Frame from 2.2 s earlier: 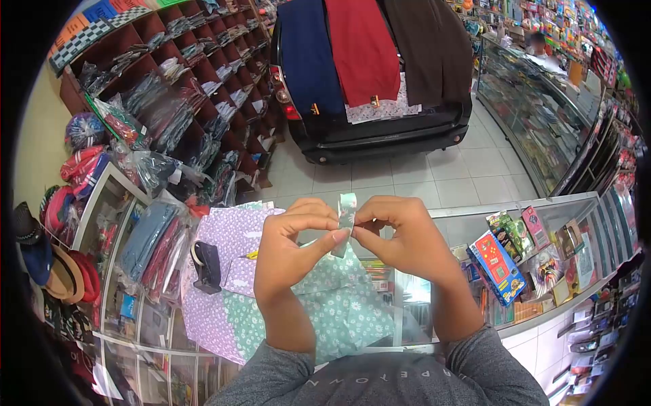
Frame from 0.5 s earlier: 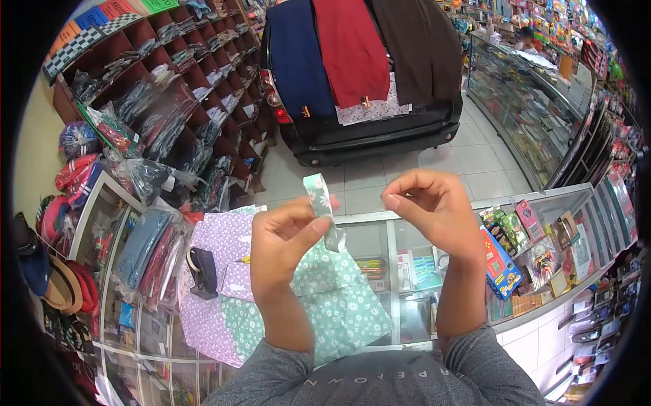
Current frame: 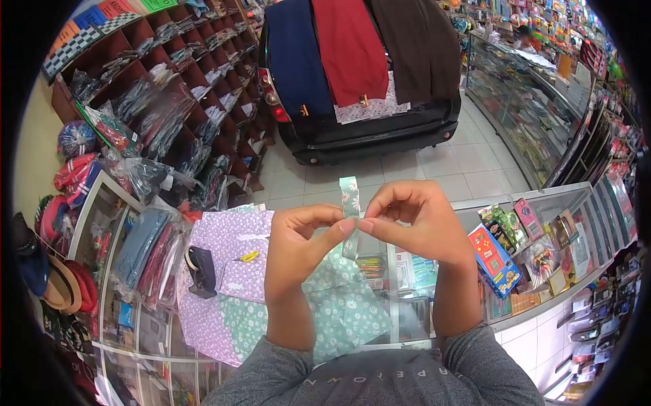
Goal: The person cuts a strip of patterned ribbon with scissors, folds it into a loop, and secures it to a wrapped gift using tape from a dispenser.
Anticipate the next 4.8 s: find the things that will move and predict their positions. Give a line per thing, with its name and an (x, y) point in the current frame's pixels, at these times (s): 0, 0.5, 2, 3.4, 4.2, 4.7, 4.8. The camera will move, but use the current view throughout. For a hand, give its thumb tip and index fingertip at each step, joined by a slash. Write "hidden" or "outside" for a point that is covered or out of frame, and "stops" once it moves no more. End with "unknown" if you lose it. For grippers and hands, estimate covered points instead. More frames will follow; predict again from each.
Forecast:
green floral ribbon loop: (350, 217) (350, 218) (353, 211) (351, 272) (340, 286) (332, 285) (332, 284)
left hand: (351, 226)/(351, 219) (353, 229)/(352, 223) (357, 220)/(356, 218) (349, 258)/(359, 258) (354, 292)/(351, 283) (344, 283)/(341, 289) (343, 280)/(339, 287)
right hand: (366, 226)/(372, 222) (365, 229)/(372, 223) (367, 217)/(373, 213) (369, 248)/(369, 229) (363, 265)/(371, 240) (364, 283)/(352, 275) (364, 282)/(351, 272)

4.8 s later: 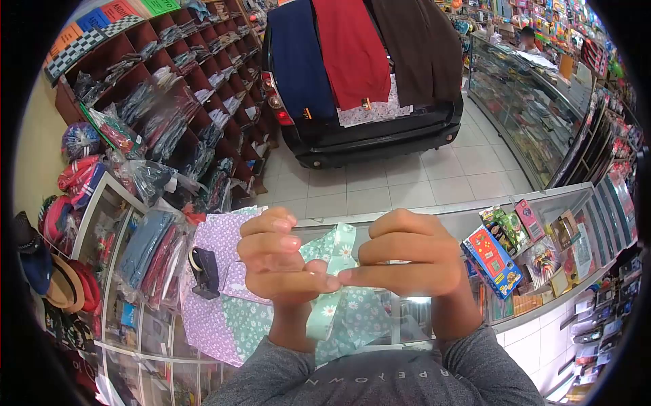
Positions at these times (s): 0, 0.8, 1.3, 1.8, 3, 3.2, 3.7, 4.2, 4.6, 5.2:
green floral ribbon loop: (332, 282) (339, 274) (355, 255) (357, 206) (358, 213) (351, 223) (347, 216) (348, 210) (346, 210) (342, 206)
left hand: (342, 278)/(338, 285) (353, 287)/(344, 274) (310, 280)/(303, 258) (355, 238)/(345, 208) (333, 215)/(336, 206) (342, 222)/(343, 213) (344, 231)/(345, 223) (343, 221)/(340, 213) (339, 219)/(337, 212) (337, 212)/(335, 206)
right hand: (362, 280)/(349, 270) (366, 269)/(358, 257) (370, 248)/(374, 239) (364, 217)/(363, 215) (365, 216)/(364, 216) (361, 225)/(358, 225) (358, 224)/(359, 223) (359, 216)/(354, 215) (354, 215)/(352, 211) (354, 210)/(351, 206)

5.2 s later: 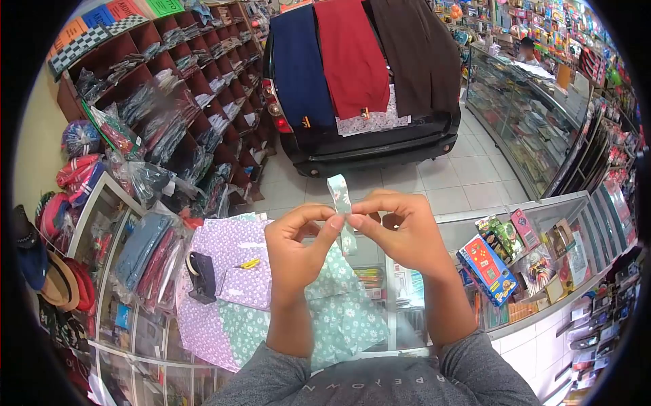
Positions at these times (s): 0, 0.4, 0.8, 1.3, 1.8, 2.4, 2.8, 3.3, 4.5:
green floral ribbon loop: (343, 214) (362, 208) (367, 250) (303, 264) (286, 289) (261, 323) (268, 339) (254, 350) (289, 311)
purple floral wrapped gift: (246, 287) (246, 287) (246, 287) (246, 287) (246, 287) (246, 287) (246, 287) (235, 292) (284, 279)
left hand: (338, 220)/(336, 214) (322, 219)/(321, 204) (298, 220)/(318, 219) (307, 273)/(307, 268) (285, 298)/(279, 292) (259, 328)/(269, 328) (266, 343)/(267, 344) (252, 346)/(254, 344) (292, 316)/(288, 315)
right hand: (355, 219)/(351, 214) (370, 206)/(366, 211) (375, 243)/(378, 247) (340, 268)/(327, 271) (299, 298)/(298, 295) (280, 332)/(274, 327) (281, 341)/(268, 338) (262, 313)/(245, 272) (318, 276)/(311, 261)

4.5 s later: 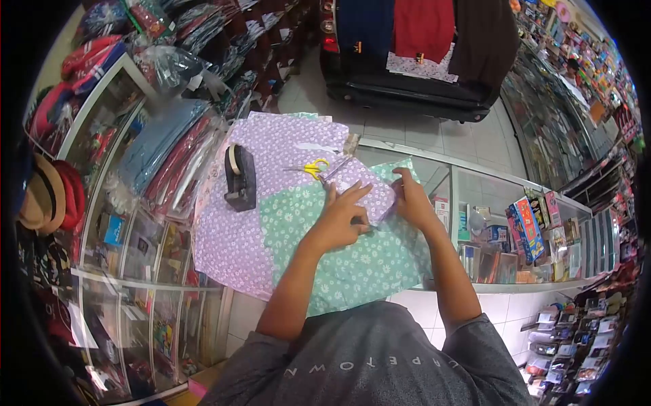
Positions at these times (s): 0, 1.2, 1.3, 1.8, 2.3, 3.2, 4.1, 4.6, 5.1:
green floral ribbon loop: (362, 226) (366, 223) (364, 223) (299, 200) (288, 193) (354, 218) (442, 210) (413, 217) (373, 224)
purple floral wrapped gift: (361, 189) (364, 189) (362, 189) (350, 185) (339, 189) (332, 205) (340, 204) (348, 198) (345, 197)
long green floral ribbon strip: hidden (419, 154) (405, 161) (351, 175) (337, 161) hidden (451, 179) (431, 191) (360, 181)
left hand: (363, 232)/(361, 231) (363, 229)/(361, 226) (362, 229)/(359, 226) (302, 206)/(298, 202) (288, 194)/(280, 189) (351, 218)/(343, 198) (408, 234)/(415, 205) (375, 234)/(375, 196) (363, 232)/(359, 202)
right hand: (397, 193)/(392, 176) (418, 172)/(427, 171) (398, 167)/(408, 167) (352, 202)/(374, 181) (334, 202)/(364, 184) (351, 216)/(363, 214) (442, 203)/(450, 206) (417, 206)/(426, 207) (370, 216)/(387, 216)

